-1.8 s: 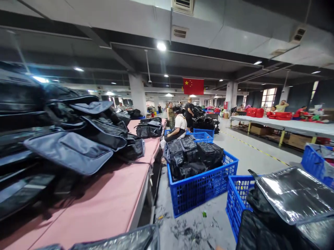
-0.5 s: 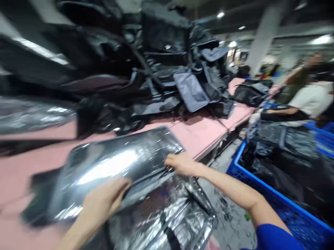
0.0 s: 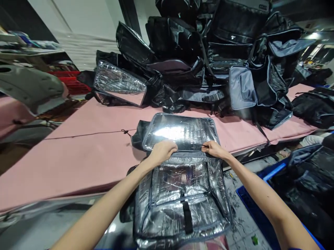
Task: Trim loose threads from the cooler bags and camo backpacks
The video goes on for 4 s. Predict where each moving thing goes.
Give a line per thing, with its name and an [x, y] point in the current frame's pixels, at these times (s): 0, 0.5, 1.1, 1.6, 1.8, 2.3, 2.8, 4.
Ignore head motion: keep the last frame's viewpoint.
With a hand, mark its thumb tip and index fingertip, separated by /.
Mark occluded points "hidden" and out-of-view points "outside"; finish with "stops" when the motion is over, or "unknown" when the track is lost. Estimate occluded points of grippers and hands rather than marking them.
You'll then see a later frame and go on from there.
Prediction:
small black thread snips: [204, 147] [201, 147] [190, 147] [188, 148] [193, 144] [196, 147] stops
left hand: [177, 149]/[177, 152] [179, 150]/[179, 153] [178, 149]/[177, 153] [178, 149]/[178, 152] [179, 149]/[179, 152] [184, 150]/[181, 152] stops
right hand: [202, 150]/[205, 153] [199, 150]/[198, 144] [193, 146]/[189, 147] [189, 147]/[188, 148] [193, 146]/[192, 144] [193, 150]/[194, 153] [192, 151]/[197, 151] [198, 146]/[195, 145]

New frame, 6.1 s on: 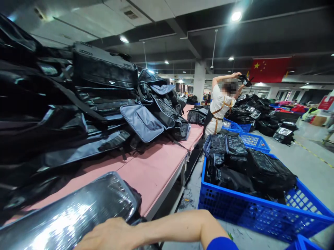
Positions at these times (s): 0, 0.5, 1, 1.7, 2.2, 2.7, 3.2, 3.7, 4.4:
black cooler bag with silver foil lining: [83, 219] outside outside outside outside outside outside outside outside

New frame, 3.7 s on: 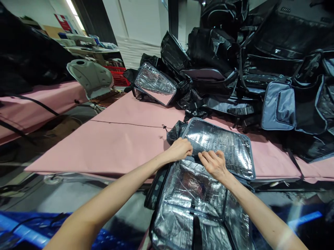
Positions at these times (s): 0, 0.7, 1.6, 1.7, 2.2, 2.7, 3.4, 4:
black cooler bag with silver foil lining: [202, 182] [203, 182] [202, 181] [202, 181] [202, 182] [203, 181] [206, 184] [209, 190]
small black thread snips: [199, 158] [201, 157] [200, 156] [199, 155] [200, 155] [199, 155] [231, 166] [209, 166]
left hand: [189, 152]/[188, 155] [188, 151]/[188, 155] [187, 151]/[187, 155] [187, 151]/[187, 155] [187, 151]/[187, 155] [187, 151]/[187, 155] [186, 151]/[179, 160] [192, 162]/[189, 160]
right hand: [204, 157]/[199, 154] [201, 156]/[200, 154] [200, 155]/[199, 154] [200, 155]/[198, 153] [199, 154]/[199, 153] [199, 155]/[198, 154] [227, 167]/[228, 161] [206, 165]/[206, 165]

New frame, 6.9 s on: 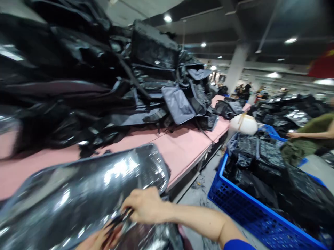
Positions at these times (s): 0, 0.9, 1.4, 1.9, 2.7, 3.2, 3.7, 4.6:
black cooler bag with silver foil lining: [97, 219] outside outside outside outside [131, 175] [103, 242] outside
small black thread snips: [120, 216] [110, 206] [107, 208] [105, 213] hidden hidden [133, 203] [119, 210]
left hand: [115, 207]/[117, 218] [103, 220]/[113, 225] [104, 218]/[113, 225] [104, 220]/[113, 226] [105, 228]/[111, 233] unknown
right hand: [129, 213]/[124, 208] [110, 204]/[109, 203] [109, 204]/[107, 205] [109, 208]/[111, 206] [125, 213]/[128, 206] [135, 209]/[132, 201] [134, 206]/[136, 200] [120, 210]/[124, 208]

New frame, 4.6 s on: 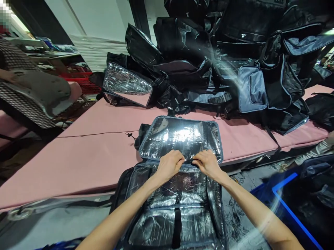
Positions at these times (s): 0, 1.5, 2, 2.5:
black cooler bag with silver foil lining: [177, 182] hidden [219, 138] [177, 183]

